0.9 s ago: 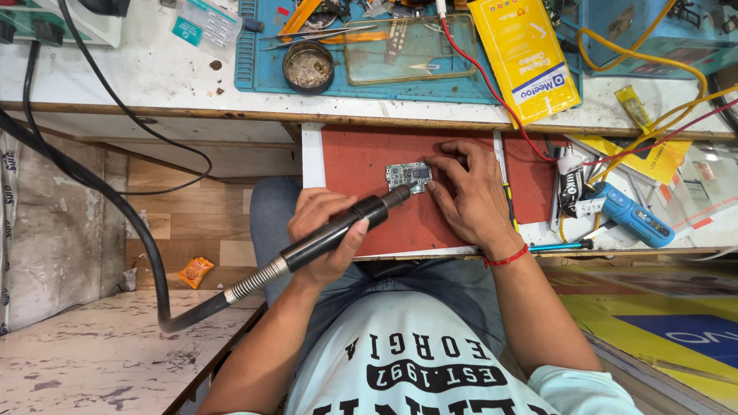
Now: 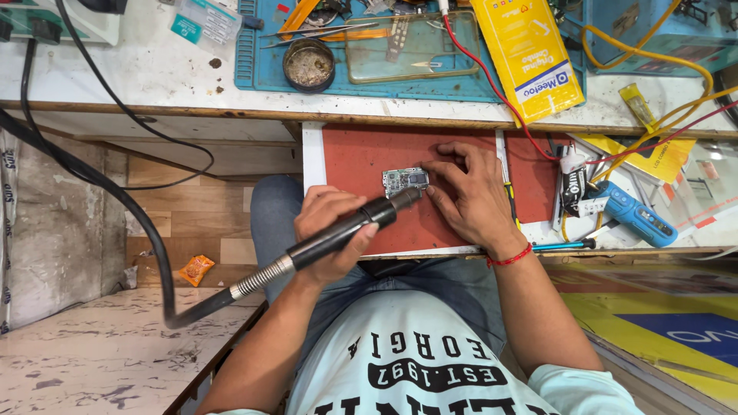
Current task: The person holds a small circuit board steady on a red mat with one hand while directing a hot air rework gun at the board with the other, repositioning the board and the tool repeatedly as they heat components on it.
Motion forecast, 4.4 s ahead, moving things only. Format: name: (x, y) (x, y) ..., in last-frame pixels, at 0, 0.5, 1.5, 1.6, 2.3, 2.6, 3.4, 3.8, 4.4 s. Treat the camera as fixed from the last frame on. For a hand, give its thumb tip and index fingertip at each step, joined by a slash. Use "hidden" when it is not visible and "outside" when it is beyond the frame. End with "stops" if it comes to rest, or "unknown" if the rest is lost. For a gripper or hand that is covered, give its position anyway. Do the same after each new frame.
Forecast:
black hot air rework gun: (344, 232) (339, 232) (329, 231) (331, 233) (328, 237) (326, 233) (322, 237) (318, 232) (331, 236)
left hand: (370, 221)/(358, 200) (370, 221)/(354, 200) (359, 215)/(345, 200) (364, 219)/(349, 201) (354, 221)/(342, 205) (359, 222)/(346, 204) (352, 221)/(338, 203) (352, 219)/(337, 203) (360, 224)/(346, 206)

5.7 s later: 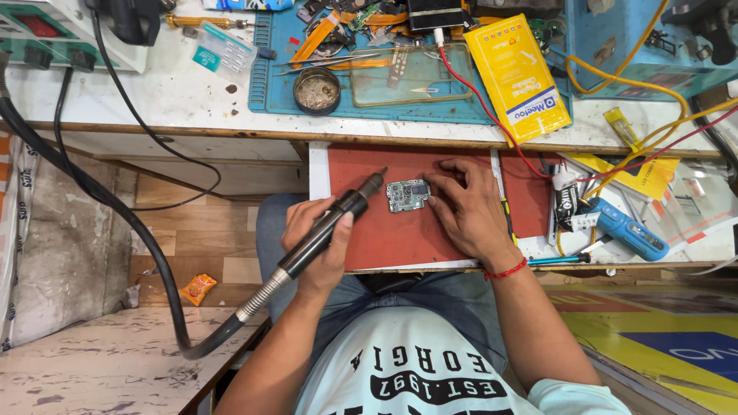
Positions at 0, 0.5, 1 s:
black hot air rework gun: (323, 233) (330, 237) (351, 248)
left hand: (355, 220)/(339, 204) (364, 227)/(349, 210) (381, 240)/(366, 214)

